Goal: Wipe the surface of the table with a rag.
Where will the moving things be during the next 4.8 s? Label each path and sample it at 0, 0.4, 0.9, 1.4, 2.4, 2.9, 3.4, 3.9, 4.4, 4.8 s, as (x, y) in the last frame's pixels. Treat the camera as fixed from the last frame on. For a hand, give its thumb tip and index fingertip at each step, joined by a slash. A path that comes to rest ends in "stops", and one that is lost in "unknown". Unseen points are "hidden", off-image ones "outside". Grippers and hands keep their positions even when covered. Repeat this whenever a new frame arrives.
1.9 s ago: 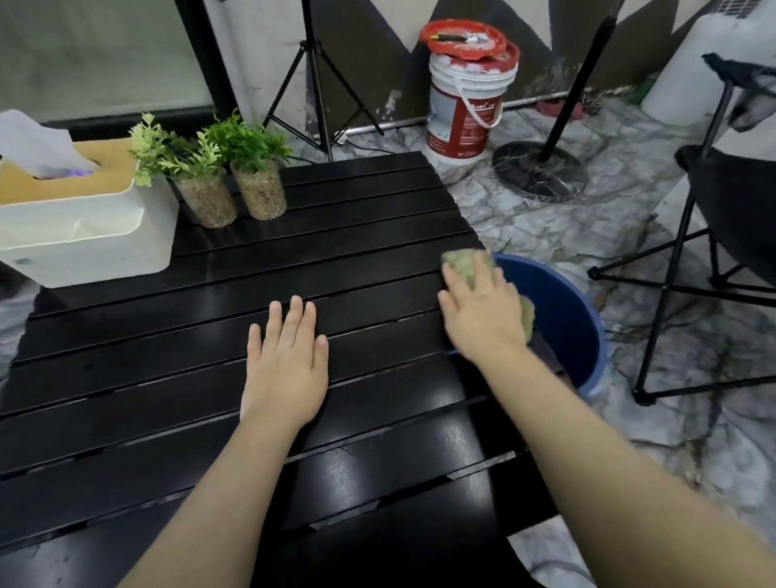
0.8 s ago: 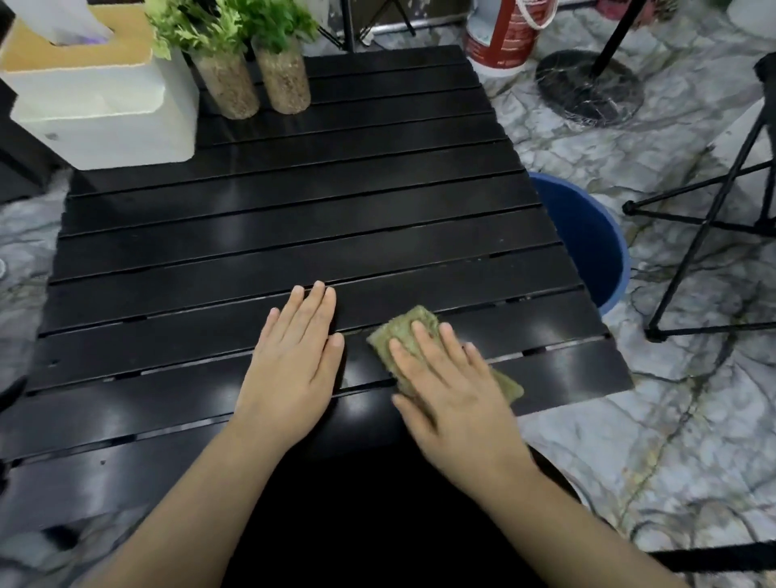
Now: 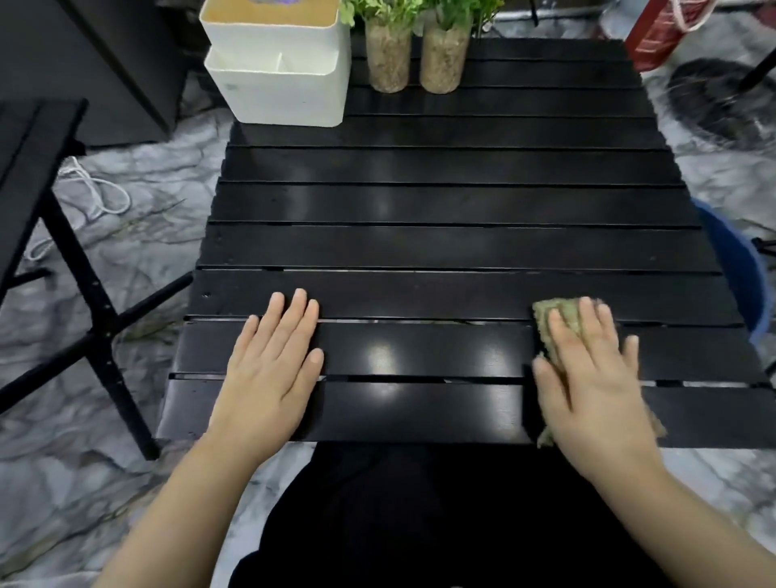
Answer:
green rag: (582, 358) (332, 355) (312, 338) (391, 261) (512, 186) (448, 155) (492, 136) (597, 118) (526, 78) (630, 64)
left hand: (317, 349)/(312, 295) (248, 343)/(240, 289) (214, 308)/(215, 271) (265, 241)/(259, 203) (289, 172)/(284, 138) (286, 173)/(283, 139) (430, 134)/(426, 101) (488, 127)/(483, 95) stops
right hand: (542, 360)/(553, 319) (314, 381)/(300, 335) (287, 372)/(269, 320) (356, 259)/(369, 218) (492, 178)/(514, 148) (441, 150)/(434, 116) (476, 135)/(470, 99) (545, 127)/(552, 94) (497, 75)/(496, 48) (600, 67)/(616, 38)

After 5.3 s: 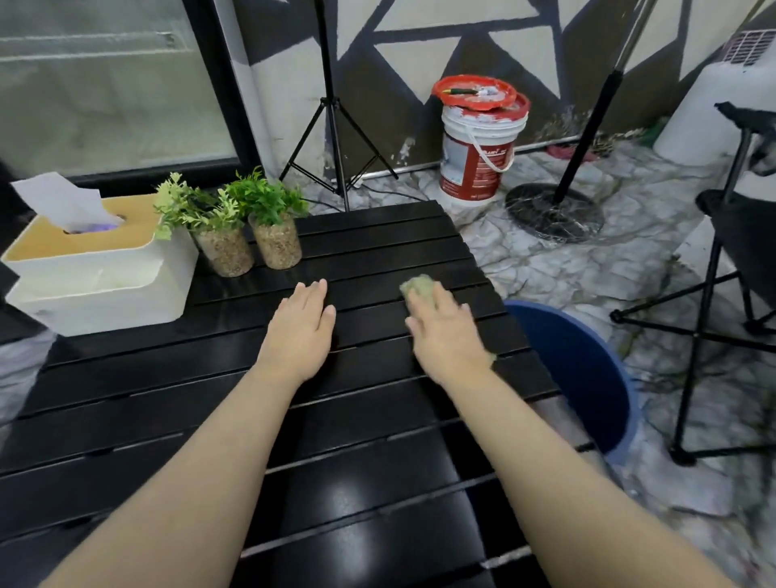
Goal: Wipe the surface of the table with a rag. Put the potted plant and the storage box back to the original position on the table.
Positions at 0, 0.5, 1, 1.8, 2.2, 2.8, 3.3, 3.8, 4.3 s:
green rag: (436, 318) (420, 432) (478, 511) (623, 530) stops
light green potted plant: (213, 232) (213, 232) (213, 232) (213, 232) (213, 232) (233, 225) (370, 206) (360, 199) (360, 199)
dark green potted plant: (273, 223) (273, 223) (273, 223) (273, 223) (273, 223) (312, 217) (420, 203) stops
left hand: (325, 304)/(317, 278) (325, 483)/(309, 412) (379, 488)/(357, 415) (329, 410)/(323, 378) (223, 249)/(182, 243) (257, 231)/(232, 217) (394, 218)/(370, 200) (288, 249)/(278, 231) outside
right hand: (410, 316)/(411, 286) (397, 445)/(383, 402) (469, 552)/(453, 491) (459, 400)/(454, 381) (263, 241)/(293, 223) (298, 224)/(309, 212) (409, 211)/(419, 193) (352, 242)/(368, 256) (81, 219)/(90, 206)

